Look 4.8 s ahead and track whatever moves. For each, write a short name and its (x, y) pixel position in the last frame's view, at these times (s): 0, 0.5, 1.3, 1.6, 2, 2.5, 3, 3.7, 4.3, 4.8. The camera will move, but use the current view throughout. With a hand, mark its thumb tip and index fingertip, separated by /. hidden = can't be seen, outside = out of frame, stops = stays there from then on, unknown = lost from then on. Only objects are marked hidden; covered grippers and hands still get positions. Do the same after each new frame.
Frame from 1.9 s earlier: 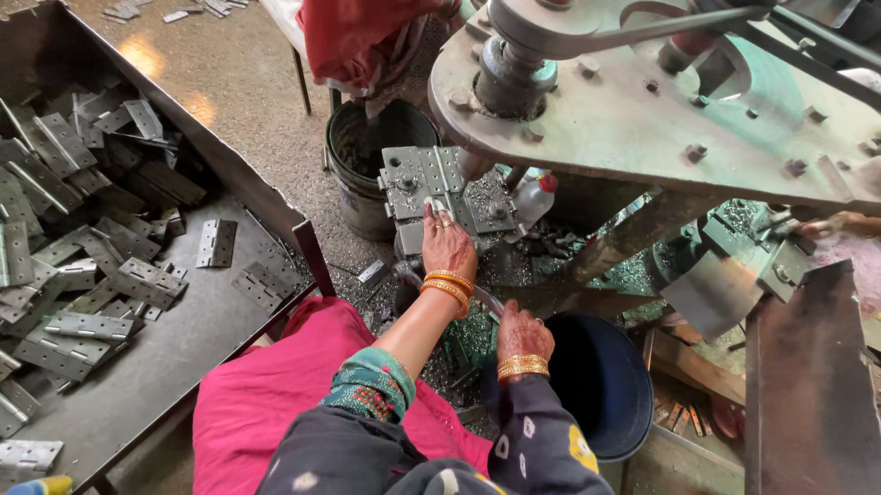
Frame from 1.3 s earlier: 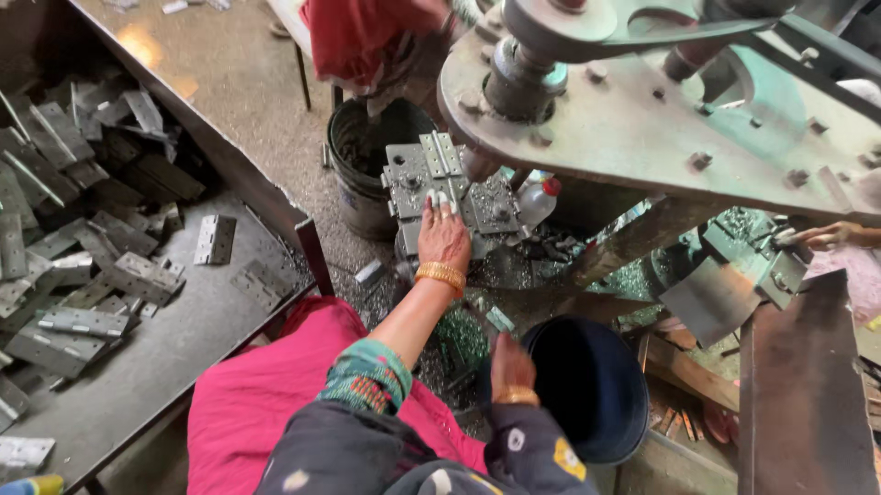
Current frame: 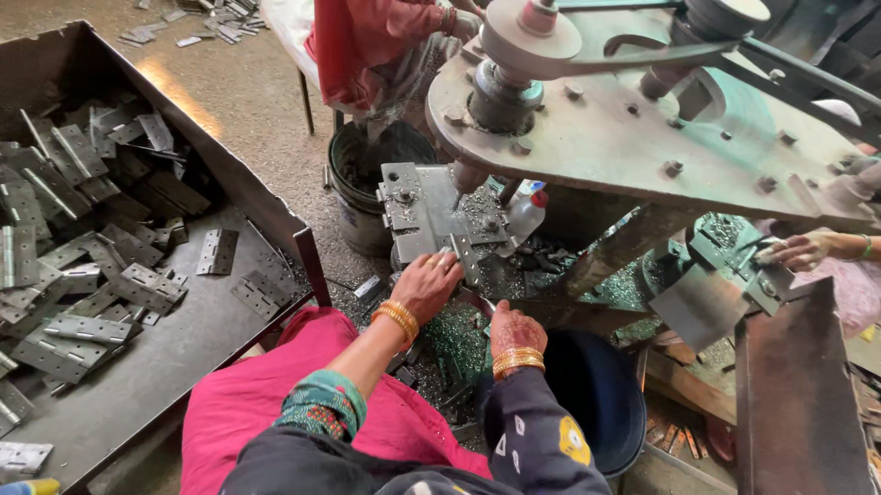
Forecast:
metal machine lever handle: (483, 304) (480, 304) (481, 327) (476, 331) (479, 331) (474, 327) (481, 333) (476, 330) (486, 313) (483, 317)
steel hinge: (458, 260) (449, 245) (449, 236) (444, 228) (437, 212) (433, 189) (438, 188) (438, 188) (438, 188) (428, 172)
steel hinge: (260, 296) (260, 296) (260, 296) (260, 296) (260, 296) (260, 296) (246, 302) (306, 282) (445, 232) (437, 216)
left hand: (458, 272)/(463, 260) (451, 280)/(444, 265) (450, 258)/(443, 262) (446, 250)/(441, 251) (437, 236)/(433, 237) (433, 224)/(426, 206) (279, 302)/(256, 289) (301, 290)/(303, 280) (427, 247)/(418, 240) (441, 243)/(437, 227)
right hand: (503, 315)/(508, 312) (503, 317)/(507, 314) (493, 350)/(500, 343) (488, 358)/(495, 350) (491, 354)/(497, 349) (493, 346)/(495, 342) (500, 360)/(505, 351) (493, 354)/(496, 346) (507, 330)/(509, 321) (496, 348)/(507, 336)

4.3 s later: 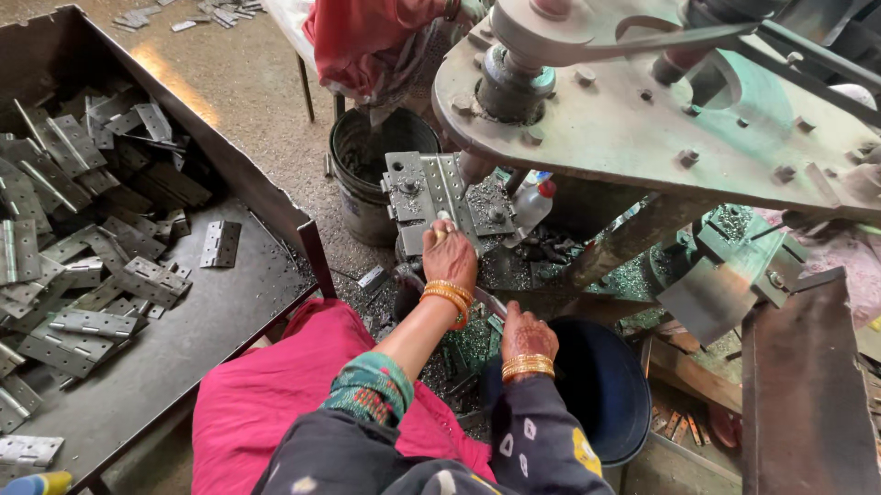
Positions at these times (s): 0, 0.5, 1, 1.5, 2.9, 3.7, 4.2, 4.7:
metal machine lever handle: (493, 305) (489, 309) (475, 325) (481, 320) (480, 324) (485, 321) (494, 325) (504, 336)
steel hinge: (442, 179) (435, 162) hidden hidden hidden hidden hidden hidden
steel hinge: (452, 224) (443, 207) (441, 189) (439, 175) (453, 219) (448, 188) (443, 179) (443, 179)
left hand: (434, 239)/(425, 231) (448, 234)/(444, 219) (440, 222)/(437, 207) (441, 221)/(437, 202) (454, 241)/(448, 234) (447, 227)/(443, 210) (399, 258)/(393, 240) (243, 244)/(247, 226)
right hand: (514, 323)/(515, 314) (502, 340)/(513, 329) (498, 347)/(501, 339) (498, 346)/(504, 337) (495, 348)/(504, 334) (503, 350)/(505, 345) (505, 355)/(514, 346) (517, 369)/(527, 350)

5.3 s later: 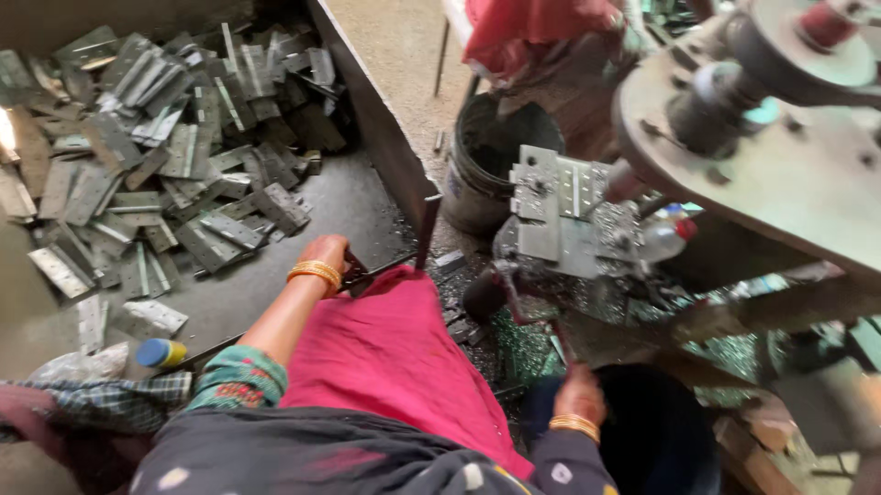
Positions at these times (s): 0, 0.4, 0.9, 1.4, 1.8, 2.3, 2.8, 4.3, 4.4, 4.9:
metal machine lever handle: (563, 345) (563, 348) (580, 338) (571, 335) (578, 339) (603, 352) (633, 332) (590, 316) (593, 318) (572, 339)
steel hinge: (350, 261) (576, 252) (573, 241) (567, 222) (573, 219) (576, 184) (576, 184) (576, 184) (576, 184) (578, 175)
steel hinge: hidden hidden hidden hidden hidden hidden hidden (283, 266) (387, 230) (561, 221)
left hand: (346, 266)/(345, 253) (567, 279)/(567, 264) (566, 260)/(555, 252) (562, 250)/(558, 233) (564, 246)/(563, 223) (470, 254)/(468, 238) (289, 280)/(241, 273) (319, 260)/(287, 247) (409, 259)/(396, 238) (560, 245)/(556, 224)
right hand: (576, 376)/(579, 370) (571, 376)/(578, 368) (596, 365)/(599, 360) (573, 372)/(580, 369) (583, 368)/(596, 363) (600, 367)/(623, 359) (396, 294)/(416, 253) (590, 320)/(615, 303) (596, 332)/(620, 327) (582, 362)/(593, 358)

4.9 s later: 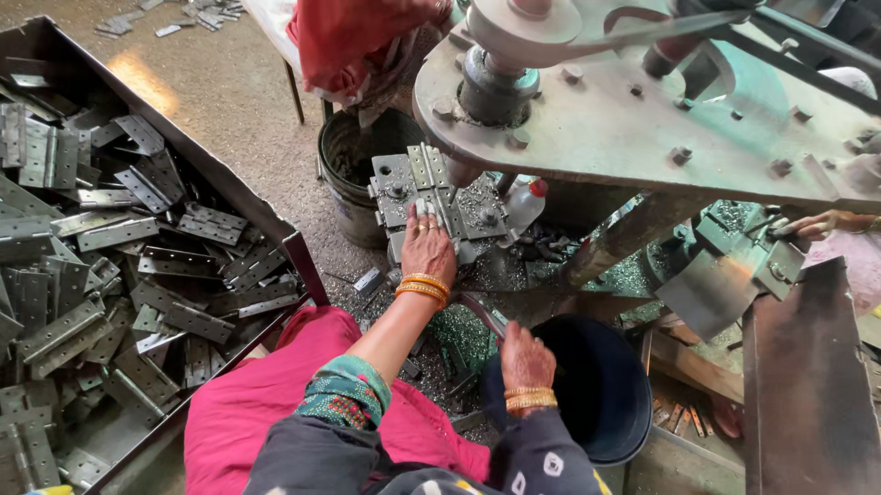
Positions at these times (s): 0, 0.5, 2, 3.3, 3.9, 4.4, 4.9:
metal machine lever handle: (487, 318) (488, 323) (487, 300) (488, 314) (478, 334) (493, 330) (495, 330)
steel hinge: (436, 212) (431, 197) (454, 247) (435, 193) (428, 186) (437, 183) (437, 183)
left hand: (442, 236)/(433, 216) (435, 226)/(429, 211) (462, 264)/(445, 247) (440, 217)/(432, 210) (438, 213)/(429, 189) (262, 271)/(254, 258) (267, 269)/(269, 266)
right hand: (502, 336)/(511, 329) (499, 347)/(509, 338) (509, 314)/(513, 309) (505, 349)/(515, 337) (496, 345)/(503, 338) (504, 359)/(512, 346) (506, 357)/(517, 350)

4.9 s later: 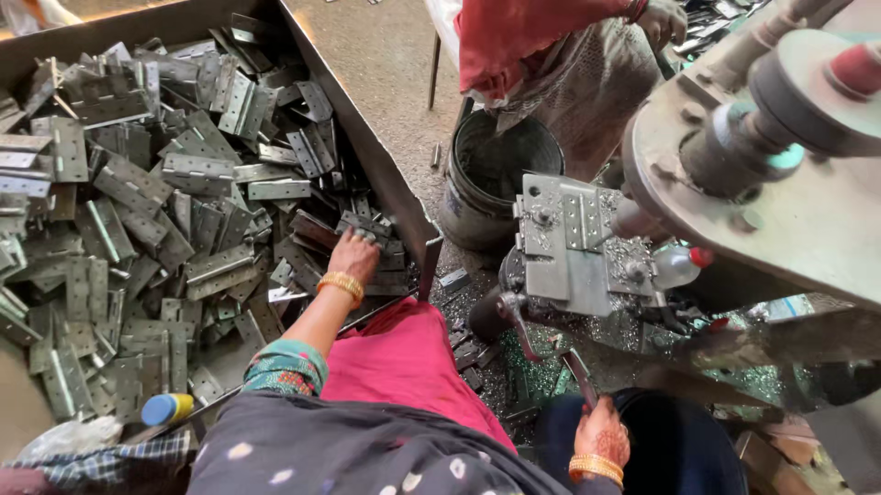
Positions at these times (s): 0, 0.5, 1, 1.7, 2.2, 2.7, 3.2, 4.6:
metal machine lever handle: (580, 377) (567, 372) (591, 361) (569, 366) (577, 363) (569, 373) (590, 351) (572, 358)
steel hinge: (582, 219) (582, 219) (582, 219) (573, 205) (573, 192) hidden hidden hidden
steel hinge: (363, 228) (515, 308) (576, 276) (561, 252) (564, 236) (568, 209) (584, 303) (566, 235)
left hand: (372, 251)/(374, 247) (509, 292)/(507, 266) (574, 310)/(567, 288) (568, 277)/(559, 260) (563, 259)/(555, 243) (569, 247)/(560, 230) (569, 308)/(577, 293) (562, 268)/(555, 262)
right hand: (586, 411)/(601, 407) (580, 400)/(585, 393) (612, 391)/(615, 385) (581, 394)/(593, 389) (585, 397)/(594, 393) (587, 398)/(594, 391) (612, 374)/(616, 369) (583, 397)/(588, 390)

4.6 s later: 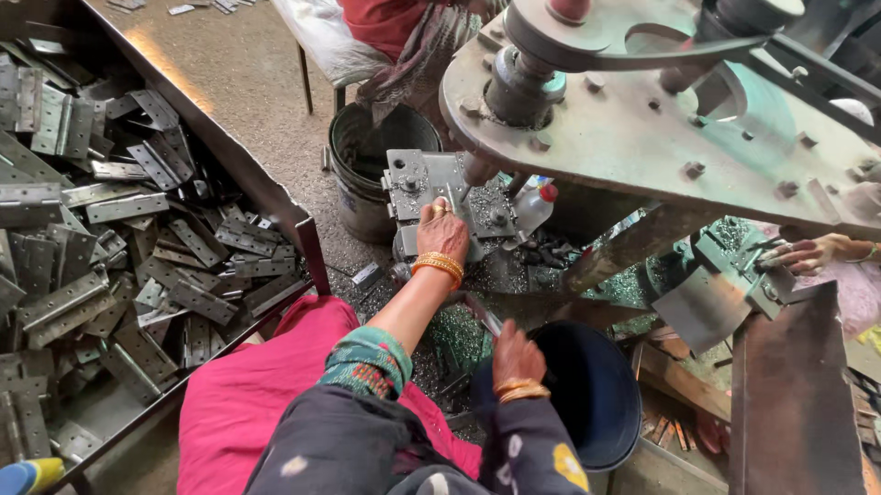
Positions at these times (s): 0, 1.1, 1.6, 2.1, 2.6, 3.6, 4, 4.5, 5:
metal machine lever handle: (486, 318) (489, 338) (494, 338) (494, 331) (492, 326) (482, 330) (480, 334) (481, 334) (488, 296)
steel hinge: (449, 203) (447, 185) (451, 190) (451, 190) (451, 190) (444, 164) hidden hidden hidden
steel hinge: hidden hidden (251, 241) (271, 246) (463, 240) (452, 209) (449, 198) (452, 184) (480, 221)
left hand: (451, 233)/(445, 230) (436, 221)/(434, 205) (272, 251)/(272, 239) (281, 271)/(282, 266) (458, 254)/(454, 243) (458, 234)/(452, 227) (446, 229)/(443, 218) (449, 218)/(447, 207) (474, 245)/(480, 235)
right hand: (501, 349)/(505, 343) (502, 362)/(510, 352) (505, 363)/(515, 354) (505, 355)/(515, 350) (506, 339)/(515, 336) (496, 351)/(506, 346) (501, 353)/(508, 345) (492, 357)/(500, 345) (509, 306)/(515, 309)

